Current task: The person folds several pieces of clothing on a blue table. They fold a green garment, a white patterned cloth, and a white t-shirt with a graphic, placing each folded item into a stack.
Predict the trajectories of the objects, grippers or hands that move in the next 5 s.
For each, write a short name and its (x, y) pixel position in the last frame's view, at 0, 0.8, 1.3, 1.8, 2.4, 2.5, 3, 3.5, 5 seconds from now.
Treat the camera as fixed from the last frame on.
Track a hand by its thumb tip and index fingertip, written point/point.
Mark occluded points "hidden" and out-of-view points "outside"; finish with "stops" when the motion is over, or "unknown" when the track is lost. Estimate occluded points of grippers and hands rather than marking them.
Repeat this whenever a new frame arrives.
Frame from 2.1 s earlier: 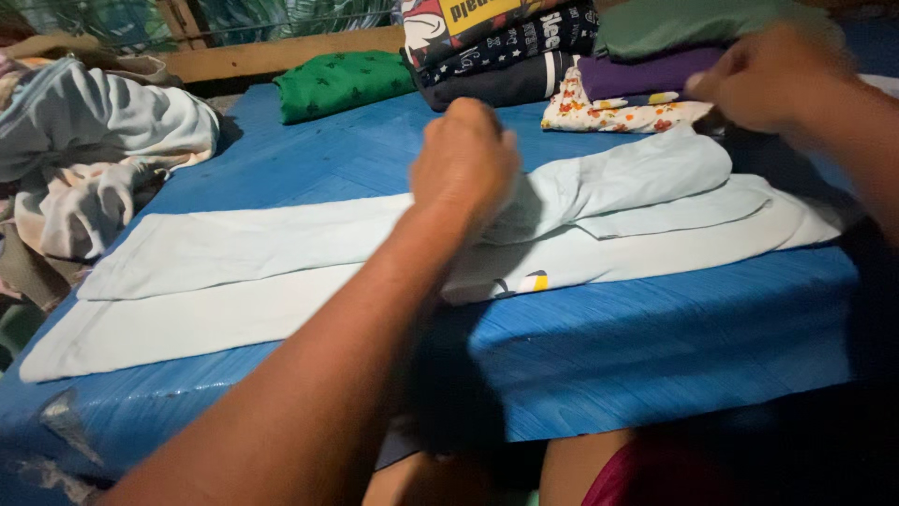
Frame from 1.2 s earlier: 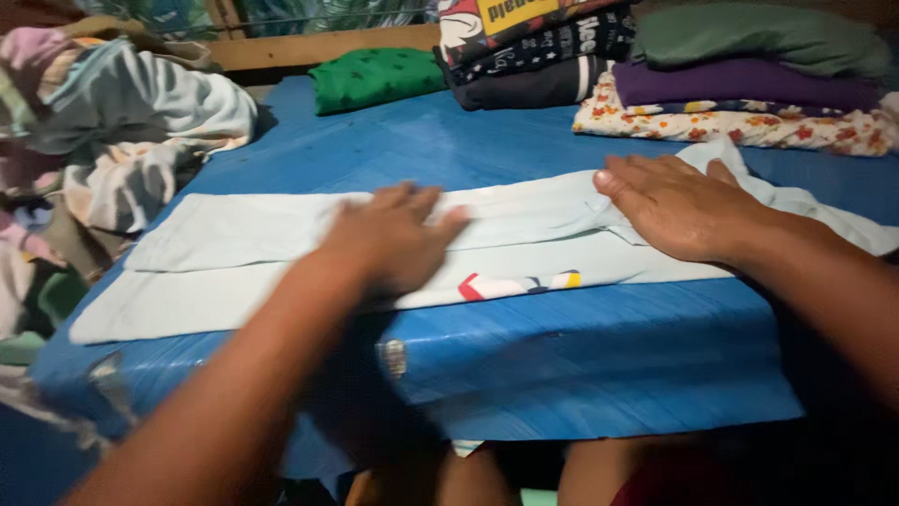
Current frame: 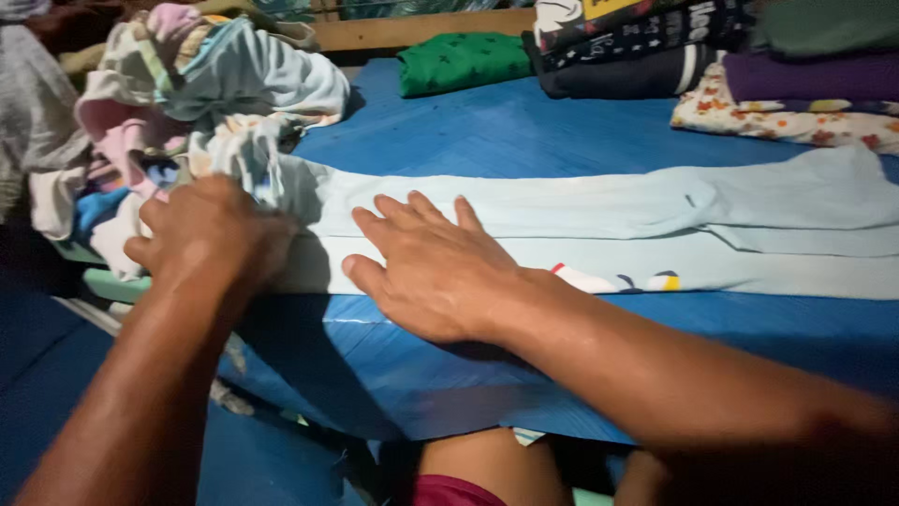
white t-shirt with black collar: (541, 232) (524, 255) (482, 235) (541, 205) (638, 230) (639, 229) (632, 230) (537, 195) (634, 138)
left hand: (286, 224)/(243, 221) (461, 190)/(435, 175) (441, 220)/(368, 210) (521, 71)/(507, 85) (628, 244)/(573, 183) (624, 244)/(568, 181) (616, 240)/(554, 174) (501, 119)/(481, 120) (644, 80)/(625, 18)
right hand: (364, 267)/(371, 212) (486, 185)/(496, 150) (488, 185)/(482, 166) (546, 90)/(492, 128) (676, 171)/(673, 157) (685, 175)/(679, 169) (653, 183)/(632, 161) (565, 185)/(549, 184) (659, 93)/(658, 91)

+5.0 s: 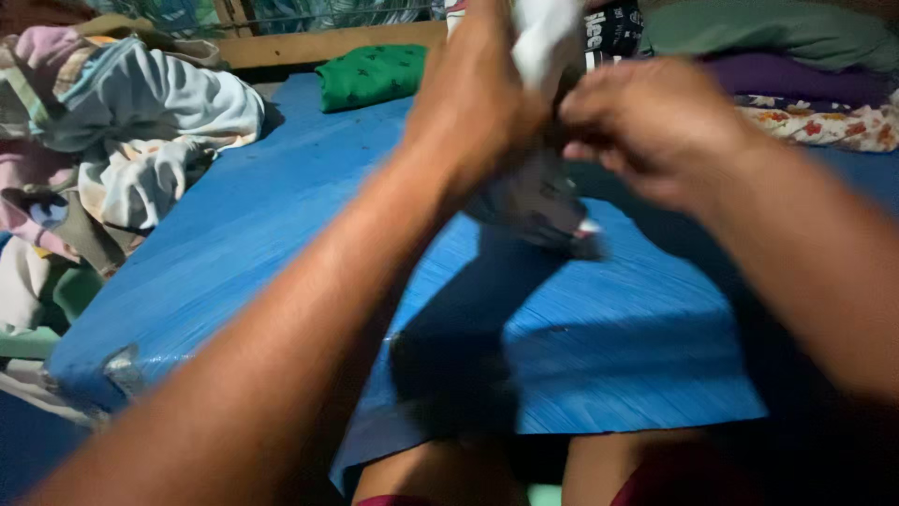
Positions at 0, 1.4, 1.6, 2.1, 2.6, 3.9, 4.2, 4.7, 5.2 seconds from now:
white t-shirt with black collar: (541, 148) (523, 209) (528, 205) (524, 208) (532, 156) (531, 197) (586, 205) (519, 117) (519, 117)
left hand: (544, 93)/(521, 35) (470, 207)/(413, 239) (499, 212)/(451, 216) (457, 181)/(454, 204) (461, 139)/(462, 151) (473, 180)/(453, 185) (569, 178)/(519, 97) outside outside
right hand: (561, 104)/(563, 102) (608, 163)/(627, 198) (583, 195)/(630, 199) (591, 189)/(644, 232) (603, 136)/(600, 135) (594, 165)/(624, 178) (611, 165)/(645, 158) outside outside

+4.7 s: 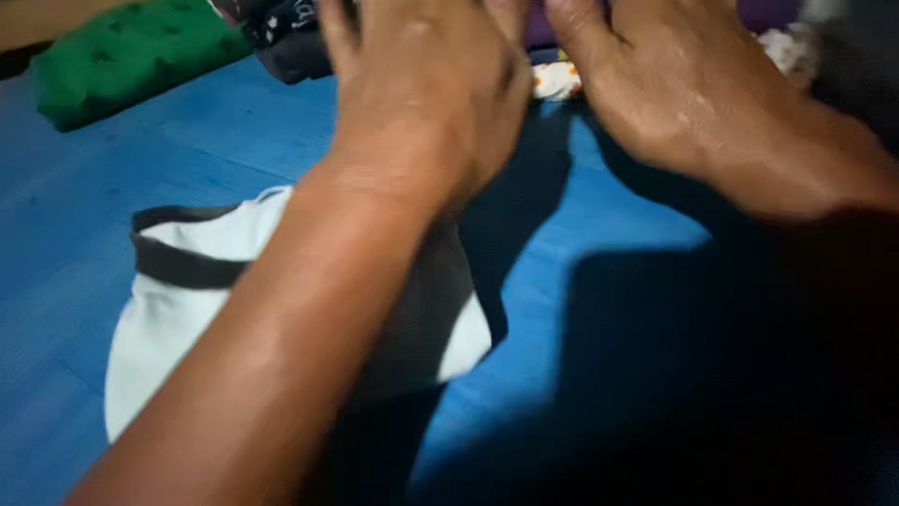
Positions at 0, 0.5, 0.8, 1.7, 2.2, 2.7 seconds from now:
folded black garment: hidden (670, 33) (670, 33) (670, 33) (601, 118) (608, 101)
left hand: (498, 62)/outside (687, 54)/outside (728, 31)/outside (627, 35)/(576, 37) (541, 144)/(519, 162) (546, 120)/(519, 140)
right hand: (563, 26)/outside (676, 78)/(703, 9) (748, 39)/outside (679, 86)/(706, 79) (630, 127)/(647, 166) (620, 119)/(639, 153)

